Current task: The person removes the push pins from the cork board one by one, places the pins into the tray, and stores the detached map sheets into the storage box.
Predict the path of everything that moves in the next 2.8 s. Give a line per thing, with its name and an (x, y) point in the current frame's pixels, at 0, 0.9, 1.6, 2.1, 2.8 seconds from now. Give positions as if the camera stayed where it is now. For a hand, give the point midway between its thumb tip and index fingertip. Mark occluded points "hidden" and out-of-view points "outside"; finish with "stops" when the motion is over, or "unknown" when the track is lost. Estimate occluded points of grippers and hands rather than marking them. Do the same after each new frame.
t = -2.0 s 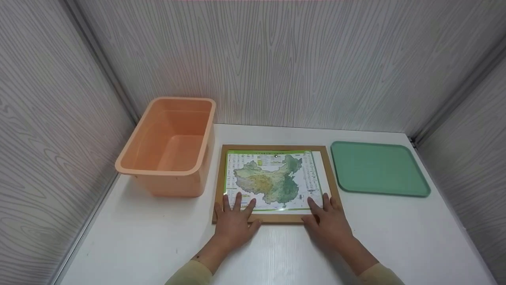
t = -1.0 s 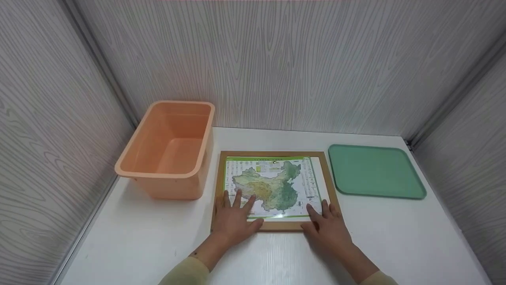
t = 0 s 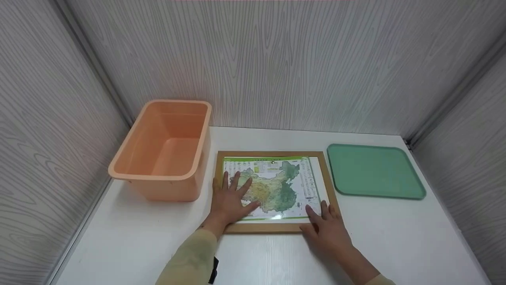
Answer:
right hand: (300, 211) (302, 196) (286, 169) (281, 160) (276, 151)

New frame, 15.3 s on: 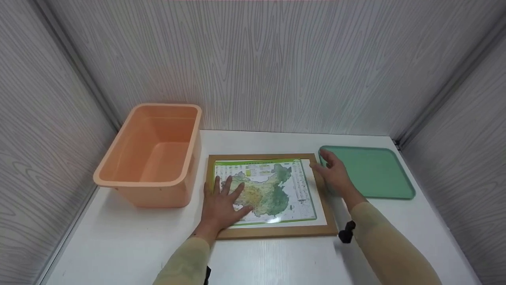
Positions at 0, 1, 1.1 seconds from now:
right hand: (313, 152) (294, 163) (293, 165)

